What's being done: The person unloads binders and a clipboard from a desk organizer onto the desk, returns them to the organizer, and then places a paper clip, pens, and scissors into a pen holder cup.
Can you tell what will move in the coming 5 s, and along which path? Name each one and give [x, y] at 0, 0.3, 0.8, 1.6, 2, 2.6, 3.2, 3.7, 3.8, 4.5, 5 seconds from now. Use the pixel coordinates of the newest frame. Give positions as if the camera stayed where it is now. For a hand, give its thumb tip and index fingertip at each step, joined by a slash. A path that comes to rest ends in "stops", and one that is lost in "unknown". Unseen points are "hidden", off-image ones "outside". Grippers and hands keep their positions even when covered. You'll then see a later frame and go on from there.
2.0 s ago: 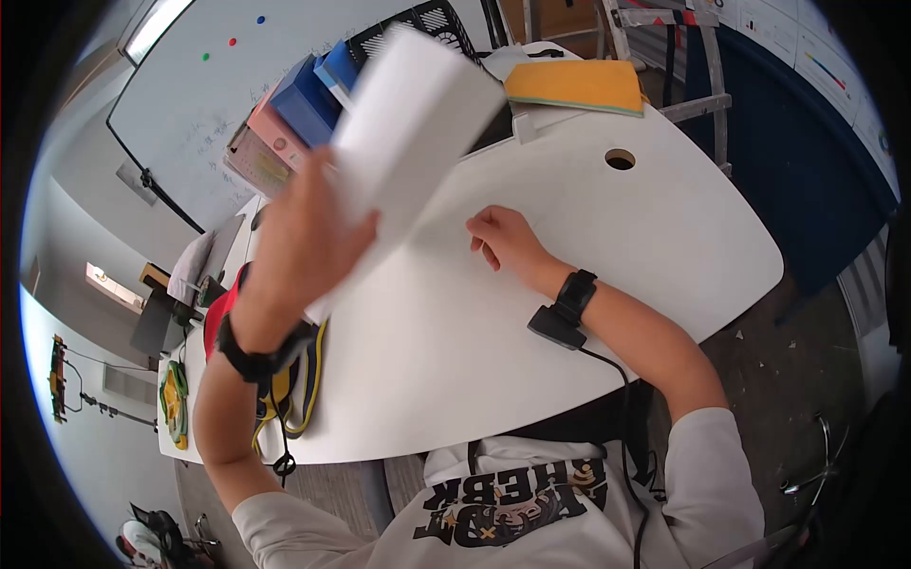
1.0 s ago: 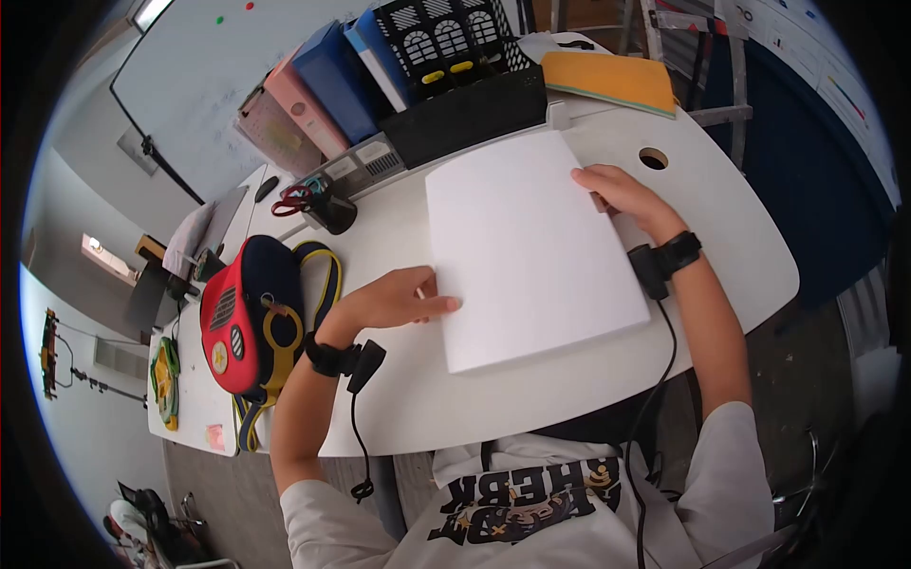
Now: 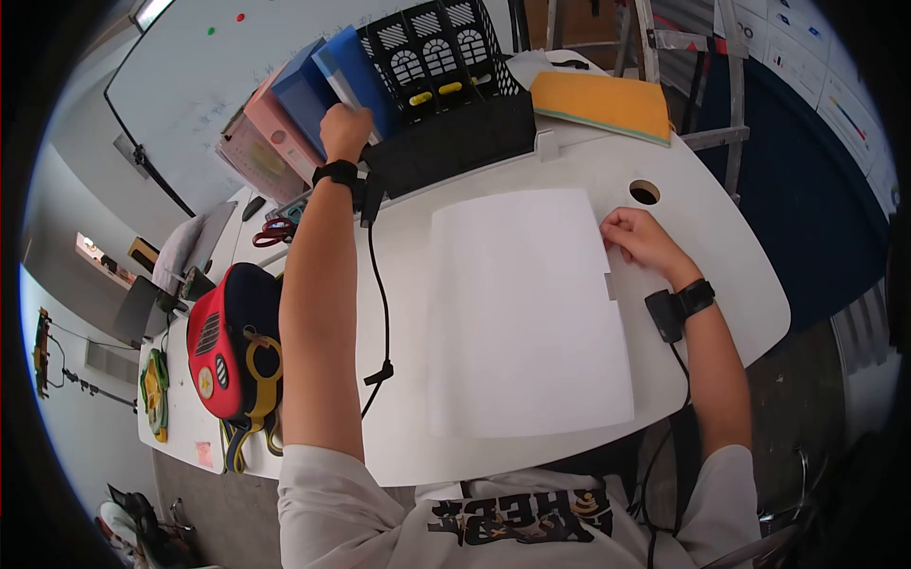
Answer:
white box file: [527, 313] [527, 313] [527, 313] [527, 313] [527, 313] [527, 313] [527, 313] [528, 434] [527, 433] [574, 349] [569, 359]
light blue folder: [352, 78] [282, 26] [532, 322] [529, 314] [529, 314] [529, 314] [529, 314] [515, 421] [516, 422] [603, 321] [598, 334]
dark blue box file: [306, 92] [306, 92] [306, 92] [306, 92] [316, 102] [255, 82] [523, 281] [529, 300] [525, 303] [580, 216] [580, 221]
left hand: [368, 111]/[351, 120] [294, 61]/[287, 69] [427, 291]/[436, 287] [411, 249]/[402, 267] [351, 129]/[315, 137] [282, 94]/[227, 118] [402, 236]/[426, 243] [377, 293]/[426, 285] [390, 332]/[438, 328] [411, 203]/[424, 219] [305, 146]/[284, 156]
right hand: [604, 228]/[605, 237] [606, 230]/[606, 238] [612, 225]/[611, 232] [613, 219]/[610, 230] [613, 221]/[609, 231] [614, 222]/[610, 231] [616, 222]/[615, 229] [648, 252]/[626, 252] [659, 274]/[628, 271] [676, 210]/[656, 210] [667, 215]/[651, 212]

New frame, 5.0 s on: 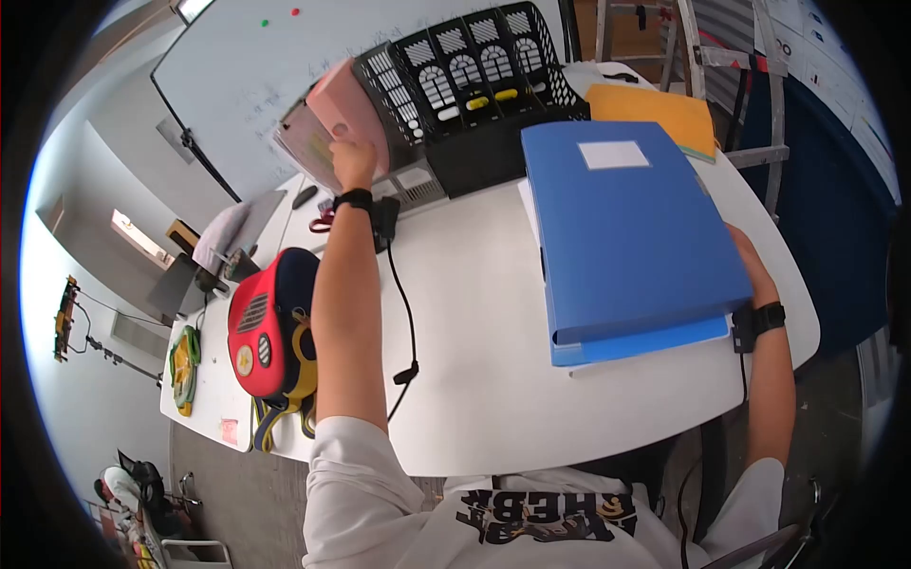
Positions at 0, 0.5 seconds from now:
pink box file: [349, 114] [295, 63]
left hand: [366, 140]/[344, 148] [311, 109]/[291, 120]

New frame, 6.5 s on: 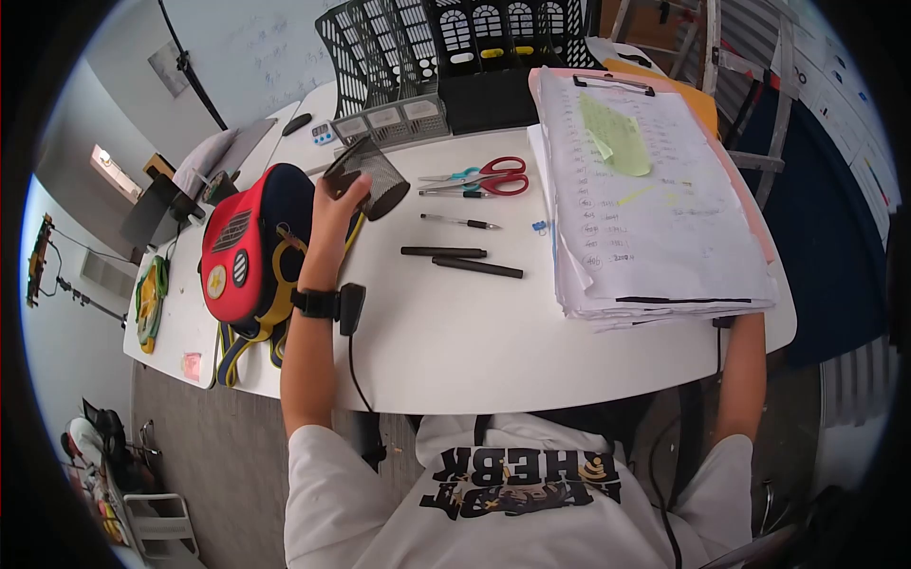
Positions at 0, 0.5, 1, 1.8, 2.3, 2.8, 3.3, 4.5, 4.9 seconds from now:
clipboard with papers: [648, 196] [648, 196] [648, 196] [648, 196] [632, 195] [484, 42] [295, 9] [373, 34] [360, 45]
black mesh pen cup: [369, 178] [370, 212] stops
black marker pen: [478, 266] [478, 266] [472, 342] hidden hidden [471, 216] stops
black marker pen: [444, 252] [444, 252] [457, 318] hidden hidden [461, 198] stops
left hand: [366, 178]/[353, 167] [381, 228]/[348, 197] [439, 348]/[445, 313] [486, 217]/[482, 210] [548, 175]/[580, 179] [388, 105]/[413, 84] [311, 66]/[307, 70] [353, 90]/[346, 96] [324, 98]/[319, 111]

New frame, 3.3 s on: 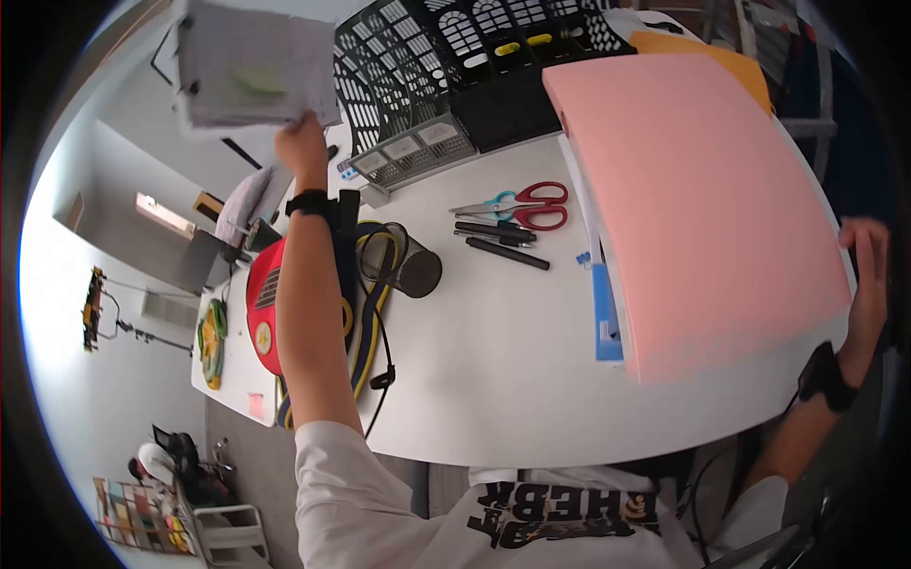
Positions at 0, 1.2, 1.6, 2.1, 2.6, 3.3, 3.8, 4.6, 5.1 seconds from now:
dark blue box file: [694, 200] [694, 200] [694, 200] [694, 200] [694, 200] [694, 200] [694, 200] [694, 200] [660, 195]
pink box file: [697, 213] [697, 213] [697, 213] [701, 207] [713, 233] [306, 38] [287, 55] [356, 72] [336, 65]
clipboard with papers: [256, 71] [342, 76] [336, 88] [322, 97] stops
left hand: [307, 112]/[305, 116] [362, 124]/[358, 130] [338, 135]/[337, 147] [344, 142]/[346, 158] [480, 186]/[529, 238] [298, 117]/[300, 95] [319, 72]/[307, 78] [367, 86]/[354, 97] [563, 198]/[577, 224]
right hand: [857, 234]/[849, 237] [808, 233]/[811, 236] [810, 229]/[810, 232] [829, 227]/[823, 219] [806, 319]/[806, 253] [804, 308]/[796, 295] [795, 297]/[792, 296] [803, 264]/[802, 237] [758, 284]/[769, 235]

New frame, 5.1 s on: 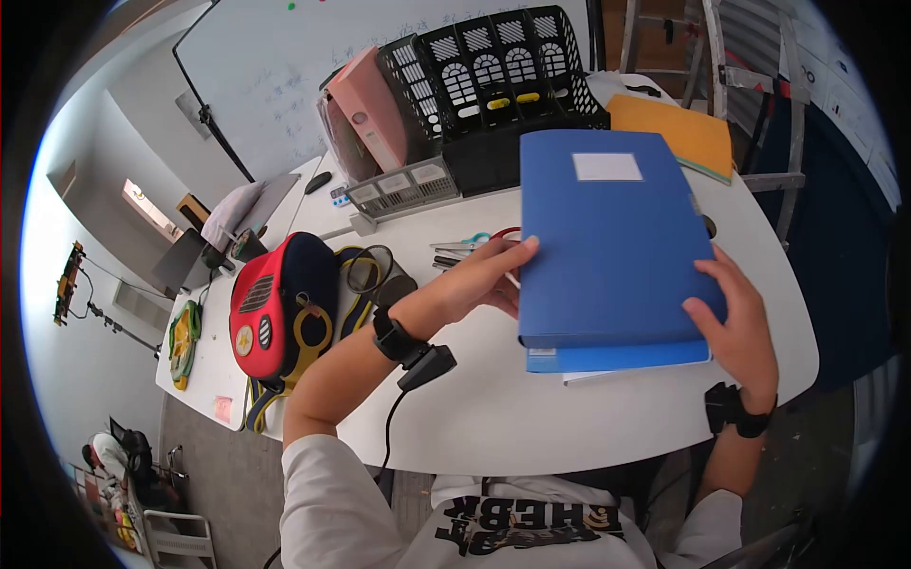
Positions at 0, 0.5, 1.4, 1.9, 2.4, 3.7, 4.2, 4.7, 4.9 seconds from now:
white box file: [605, 376] [605, 376] [605, 376] [605, 376] [605, 376] [605, 376] [605, 376] [630, 275] [626, 278]
light blue folder: [619, 357] [619, 357] [619, 357] [619, 357] [619, 357] [373, 47] [441, 60] [438, 86] [438, 86]
dark blue box file: [612, 239] [567, 257] [349, 36] [375, 62] [406, 84] hidden [400, 101] stops
left hand: [530, 235]/[541, 260] [467, 259]/[502, 273] [400, 89]/[350, 94] [423, 110]/[378, 116] [455, 139]/[426, 143] [437, 81]/[433, 84] [460, 99]/[443, 114] [568, 266]/[553, 288] [575, 282]/[569, 306]
right hand: [692, 307]/[704, 267] [661, 341]/[668, 280] [670, 337]/[669, 317] [665, 337]/[663, 319] [684, 299]/[687, 272] [665, 337]/[663, 308] [673, 322]/[675, 288] [681, 301]/[701, 269] [676, 309]/[695, 272]

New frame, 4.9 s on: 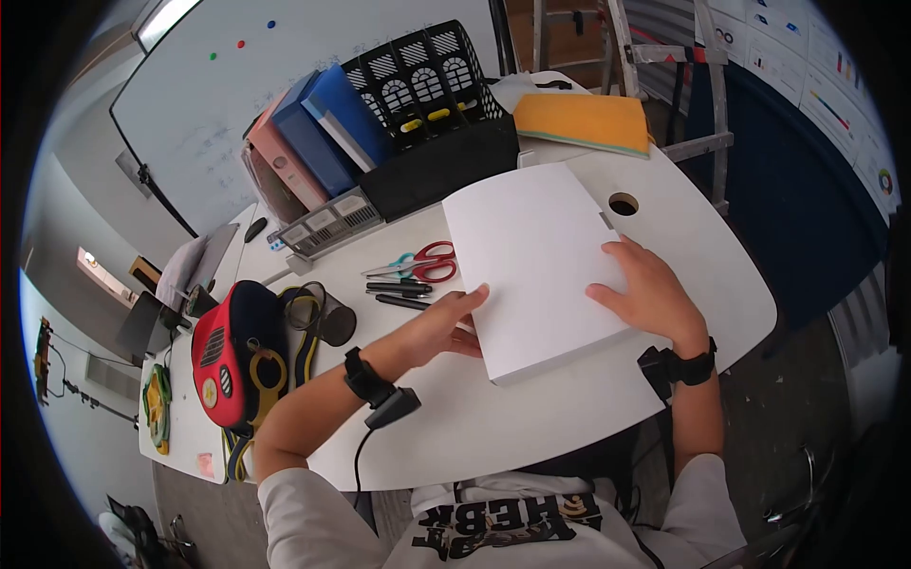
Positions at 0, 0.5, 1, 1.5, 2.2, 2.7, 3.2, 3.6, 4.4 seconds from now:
white box file: [541, 270] [517, 207] [286, 51] [352, 38] [388, 93] [390, 121] stops
black mesh pen cup: [322, 314] [322, 314] [322, 314] [322, 314] [322, 314] [322, 314] [322, 314] [322, 318] [442, 309]
small blue binder clip: [470, 304] [470, 304] [470, 304] [470, 304] [470, 304] [470, 304] [464, 310] [479, 309] [506, 308]
left hand: [488, 283]/[494, 307] [437, 220]/[455, 215] [363, 80]/[322, 94] [407, 90]/[366, 100] [394, 99]/[354, 108] [346, 280]/[348, 286] [304, 306]/[275, 303] [343, 314]/[302, 298] [463, 335]/[434, 288]
right hand: [598, 289]/[613, 250] [637, 234]/[634, 218] [634, 237]/[635, 244] [617, 251]/[621, 258] [608, 261]/[612, 268] [558, 310]/[562, 300] [468, 322]/[461, 302] [471, 309]/[472, 305] [505, 305]/[503, 299]

